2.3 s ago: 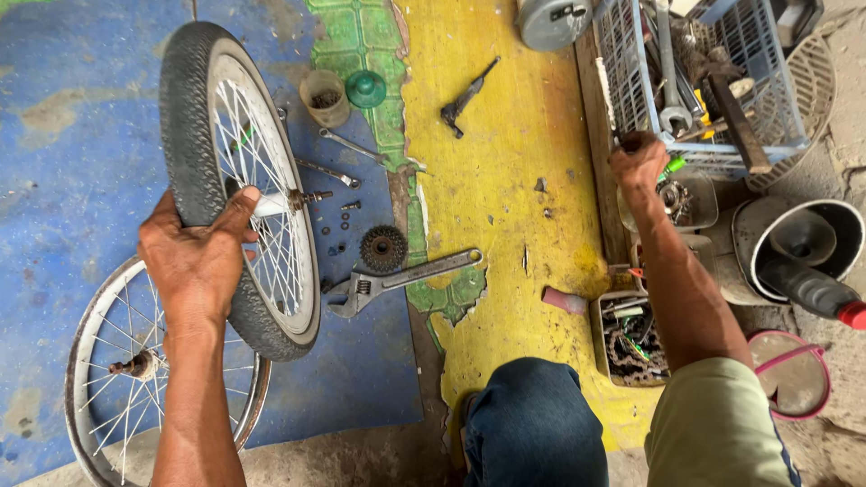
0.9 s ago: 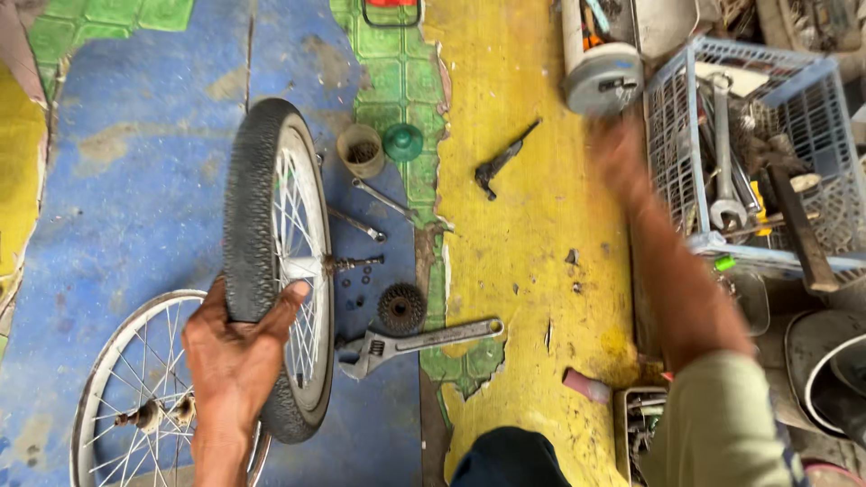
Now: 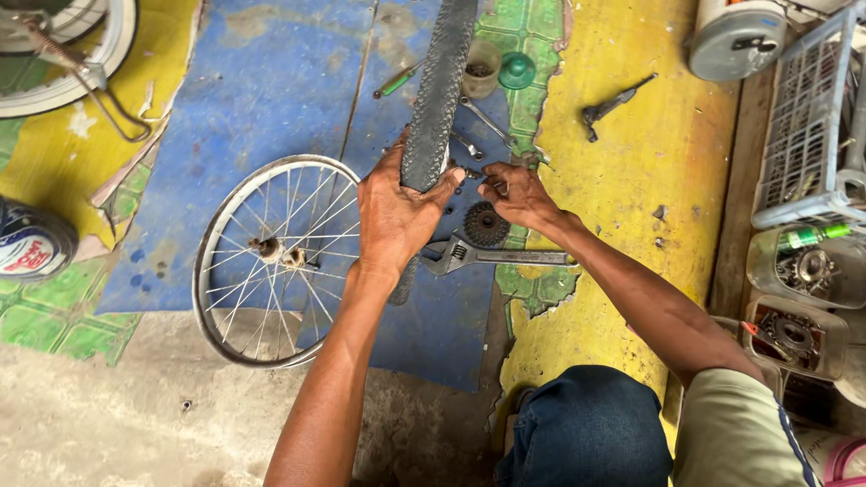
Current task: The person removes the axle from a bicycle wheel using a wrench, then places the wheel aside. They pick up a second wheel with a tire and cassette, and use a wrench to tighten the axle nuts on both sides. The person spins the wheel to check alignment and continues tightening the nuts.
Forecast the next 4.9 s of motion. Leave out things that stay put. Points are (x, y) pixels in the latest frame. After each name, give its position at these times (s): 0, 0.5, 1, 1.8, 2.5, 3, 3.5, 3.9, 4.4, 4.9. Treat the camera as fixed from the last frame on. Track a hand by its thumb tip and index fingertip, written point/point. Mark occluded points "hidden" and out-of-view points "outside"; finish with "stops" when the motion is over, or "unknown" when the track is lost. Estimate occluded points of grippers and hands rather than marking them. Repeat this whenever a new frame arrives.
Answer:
white bicycle wheel with grey tire: (433, 135) (441, 137) (496, 185) (457, 184) (450, 186) (455, 164) (375, 129) (390, 117) (413, 121) (406, 146)
left hand: (460, 173)/(428, 133) (473, 194)/(426, 145) (584, 261)/(507, 201) (279, 304)/(249, 257) (369, 332)/(374, 316) (376, 156)/(365, 144) (398, 93)/(328, 1) (429, 81)/outside (452, 93)/(379, 1) (425, 106)/(364, 44)
right hand: (480, 188)/(481, 170) (472, 170)/(470, 154) (590, 101)/(550, 122) (463, 102)/(453, 119) (428, 87)/(420, 101) (460, 66)/(452, 86) (486, 200)/(489, 193) (476, 193)/(482, 201) (481, 169)/(482, 144) (447, 174)/(443, 163)

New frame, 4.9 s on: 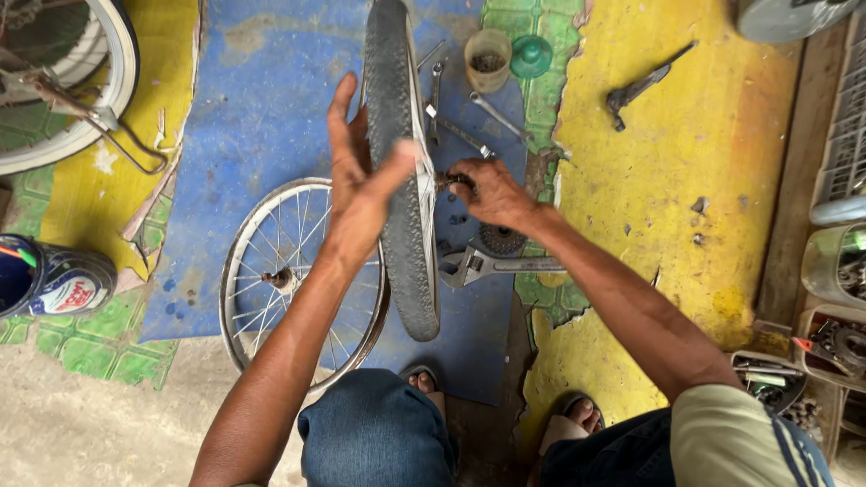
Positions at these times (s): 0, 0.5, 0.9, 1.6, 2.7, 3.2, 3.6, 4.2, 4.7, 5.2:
white bicycle wheel with grey tire: (403, 173) (401, 177) (407, 176) (403, 176) (389, 177) (388, 170) (385, 172) (405, 174) (423, 172) (423, 171)
dark sprocket cassette: (502, 235) (502, 235) (502, 235) (502, 235) (498, 232) (494, 181) (476, 176) (469, 176) stops
left hand: (409, 149)/(341, 81) (374, 179)/(379, 175) (369, 180)/(374, 187) (374, 181)/(380, 181) (419, 129)/(350, 49) (420, 114)/(357, 35) (418, 105)/(349, 25) (450, 109)/(376, 31) (473, 117)/(399, 31) (472, 117)/(397, 31)
right hand: (454, 188)/(449, 175) (452, 193)/(449, 181) (467, 188)/(460, 180) (460, 189)/(457, 174) (493, 261)/(495, 206) (490, 195)/(505, 158) (490, 180)/(475, 160) (488, 178)/(471, 162) (467, 193)/(463, 152) (465, 191)/(457, 151)

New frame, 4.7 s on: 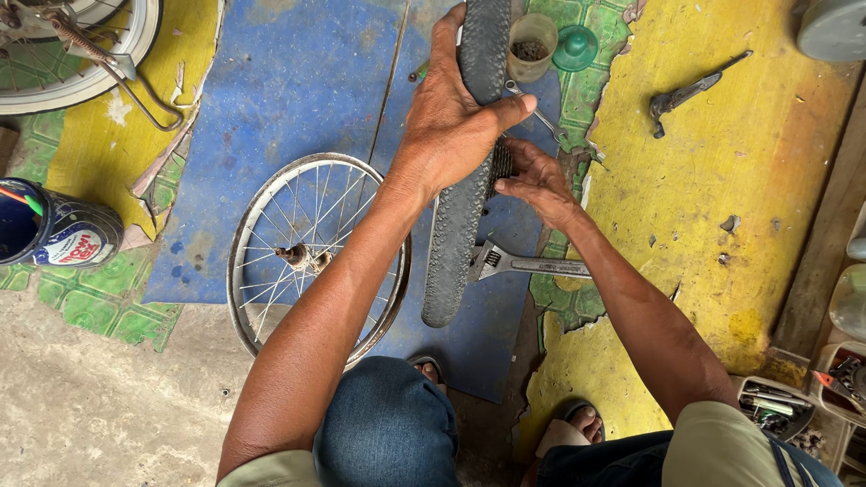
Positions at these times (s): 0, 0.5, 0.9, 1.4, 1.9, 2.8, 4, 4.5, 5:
white bicycle wheel with grey tire: (467, 160) (467, 159) (463, 162) (463, 164) (467, 166) (438, 169) (435, 168) (441, 169) (441, 170)
dark sprocket cassette: (501, 164) (504, 162) hidden hidden hidden (483, 168) stops
left hand: (530, 107)/(462, 3) (530, 107)/(460, 3) (529, 108)/(459, 4) (525, 106)/(454, 3) (529, 106)/(457, 6) (498, 108)/(428, 10) (491, 105)/(415, 8) (503, 104)/(439, 4) (499, 107)/(439, 15)
right hand: (499, 185)/(498, 142) (498, 183)/(493, 140) (503, 166)/(493, 152) (501, 186)/(494, 146) (505, 152)/(496, 164) (489, 144)/(495, 167) (478, 172)/(498, 139) (501, 138)/(505, 162) (492, 150)/(501, 138)

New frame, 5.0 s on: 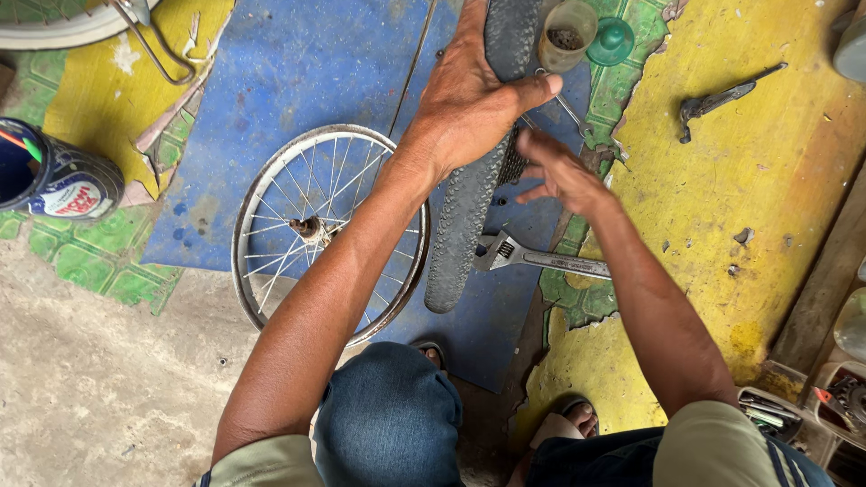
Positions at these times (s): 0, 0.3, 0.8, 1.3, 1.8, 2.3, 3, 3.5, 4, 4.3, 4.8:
white bicycle wheel with grey tire: (480, 152) (481, 151) (473, 152) (485, 151) (483, 151) (442, 136) (448, 134) (453, 134) (460, 138) stops
dark sprocket cassette: (513, 157) (515, 155) (511, 152) (521, 155) (516, 156) (490, 146) (486, 147) (487, 148) (491, 150) (497, 151) (498, 150)
left hand: (552, 91)/outside (558, 91)/outside (545, 89)/outside (559, 88)/outside (561, 89)/outside (475, 74)/outside (480, 79)/outside (489, 79)/outside (509, 84)/outside (515, 84)/outside (518, 81)/outside
right hand: (523, 137)/(528, 126) (543, 122)/(542, 130) (506, 166)/(509, 129) (537, 127)/(524, 143) (511, 153)/(510, 122) (470, 181)/(499, 103) (490, 131)/(507, 138) (504, 117)/(501, 172) (509, 118)/(504, 172) (513, 126)/(503, 147) (498, 144)/(495, 148)

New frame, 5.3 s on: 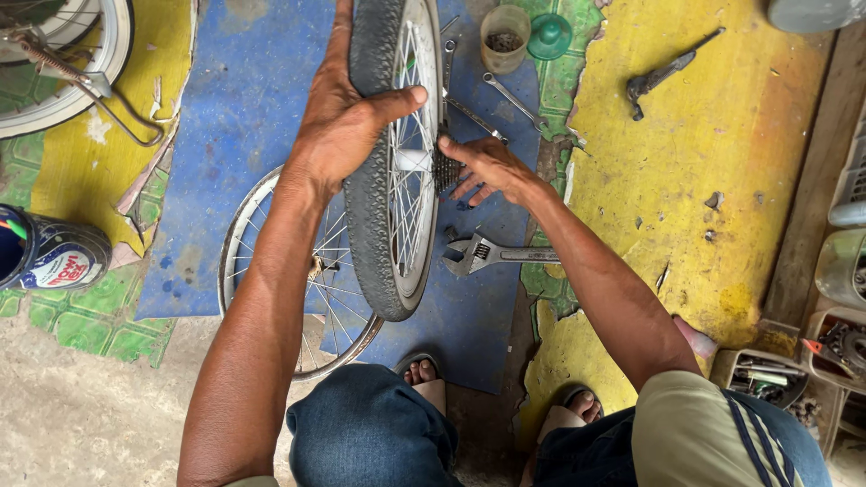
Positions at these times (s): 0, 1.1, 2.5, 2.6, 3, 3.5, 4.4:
white bicycle wheel with grey tire: (394, 158) (385, 151) (460, 157) (454, 159) (423, 163) (397, 161) (388, 165)
left hand: (423, 102)/outside (390, 94)/outside (400, 165)/(407, 160) (394, 169)/(400, 164) (385, 173)/(392, 174) (387, 173)/(390, 156) (384, 181)/(385, 164)
right hand: (446, 142)/(456, 157) (451, 169)/(453, 158) (503, 159)/(495, 146) (497, 157)/(491, 147) (481, 159)/(477, 155) (477, 154)/(476, 151) (468, 151)/(469, 167)

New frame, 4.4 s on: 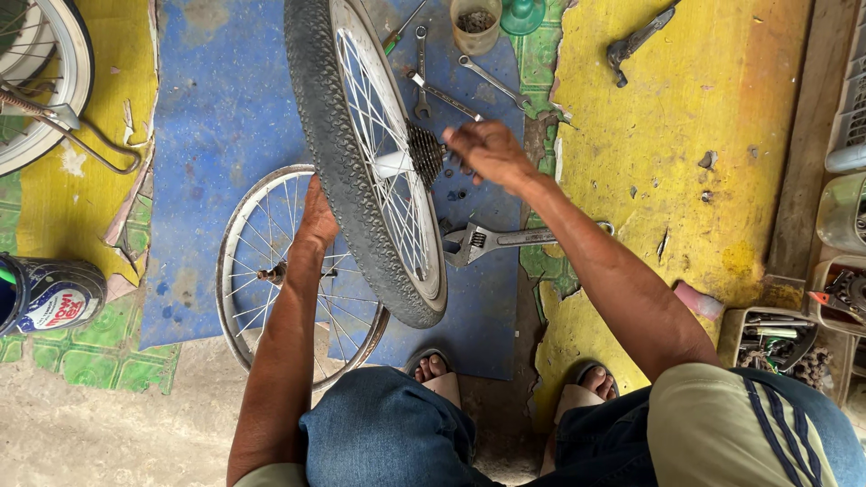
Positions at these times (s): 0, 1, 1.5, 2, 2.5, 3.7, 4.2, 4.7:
white bicycle wheel with grey tire: (369, 162) (373, 160) (375, 159) (373, 161) (375, 160) (470, 145) (462, 151) (446, 148)
left hand: (367, 179)/(366, 162) (371, 181)/(368, 165) (369, 170)/(372, 161) (373, 182)/(371, 169) (370, 174)/(372, 162) (404, 164)/(403, 164) (397, 153)/(405, 162) (378, 147)/(389, 178)
right hand: (449, 139)/(453, 155) (445, 139)/(446, 150) (455, 135)/(458, 155) (447, 149)/(445, 148) (454, 134)/(456, 141) (513, 97)/(498, 102) (529, 50)/(479, 59) (492, 141)/(481, 136)

